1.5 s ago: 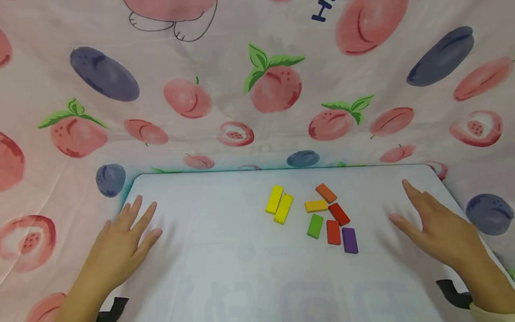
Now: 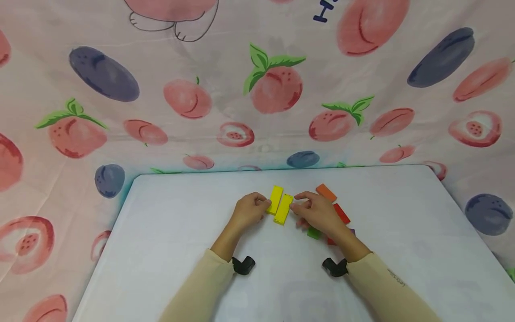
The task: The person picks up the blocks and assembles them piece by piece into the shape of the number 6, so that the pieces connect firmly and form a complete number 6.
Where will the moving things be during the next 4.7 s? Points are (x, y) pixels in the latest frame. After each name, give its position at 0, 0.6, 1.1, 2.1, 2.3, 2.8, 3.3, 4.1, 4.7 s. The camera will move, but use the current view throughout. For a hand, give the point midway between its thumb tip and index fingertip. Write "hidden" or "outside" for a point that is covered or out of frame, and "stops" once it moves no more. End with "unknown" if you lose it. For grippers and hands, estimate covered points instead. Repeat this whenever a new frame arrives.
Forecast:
long yellow block: (275, 199) (275, 198) (276, 199) (259, 209) (255, 214) (246, 229) (242, 234) (243, 237) (245, 240)
long yellow block: (283, 209) (284, 209) (284, 209) (287, 210) (285, 210) (277, 201) (261, 200) (257, 201) (256, 203)
left hand: (270, 202) (273, 206) (272, 211) (258, 213) (258, 210) (251, 216) (245, 220) (244, 223) (243, 229)
right hand: (293, 203) (287, 204) (289, 206) (291, 205) (289, 202) (281, 192) (269, 191) (264, 190) (262, 191)

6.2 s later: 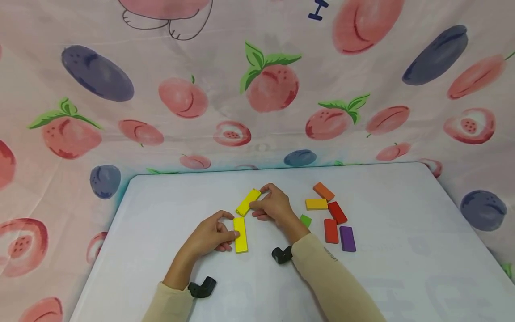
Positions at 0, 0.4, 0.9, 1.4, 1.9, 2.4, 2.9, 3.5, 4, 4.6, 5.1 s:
right hand: (255, 197) (255, 194) (254, 194) (254, 195) (254, 193) (255, 193) (268, 194) (294, 221) (298, 227) stops

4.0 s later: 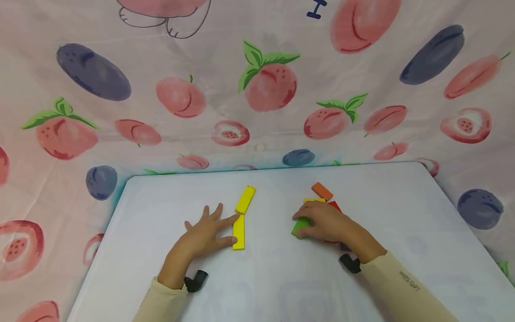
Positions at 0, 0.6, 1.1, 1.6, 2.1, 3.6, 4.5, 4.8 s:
green block: (302, 226) (299, 226) (298, 226) (299, 227) (275, 232) (258, 243) (258, 247) (257, 247)
right hand: (297, 227) (297, 227) (297, 228) (296, 231) (274, 231) (259, 237) stops

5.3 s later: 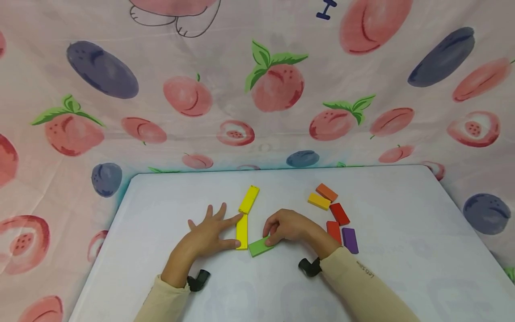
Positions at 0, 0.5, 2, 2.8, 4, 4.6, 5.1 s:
right hand: (266, 240) (267, 241) (267, 241) (269, 232) (337, 207) (337, 210) (338, 211)

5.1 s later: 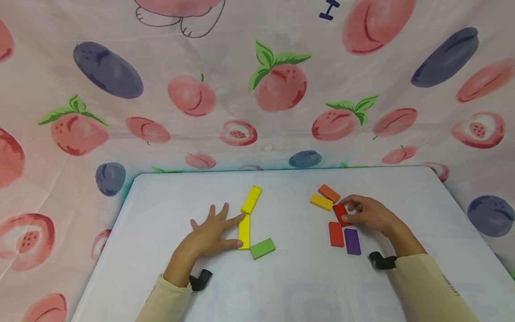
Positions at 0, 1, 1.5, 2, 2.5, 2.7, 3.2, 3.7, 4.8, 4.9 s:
dark red block: (342, 215) (352, 212) (349, 212) (330, 220) (318, 230) (312, 232) (303, 240) (295, 249) (290, 249) (289, 250)
right hand: (341, 211) (349, 206) (346, 204) (328, 214) (313, 224) (307, 225) (298, 234) (291, 243) (286, 243) (287, 243)

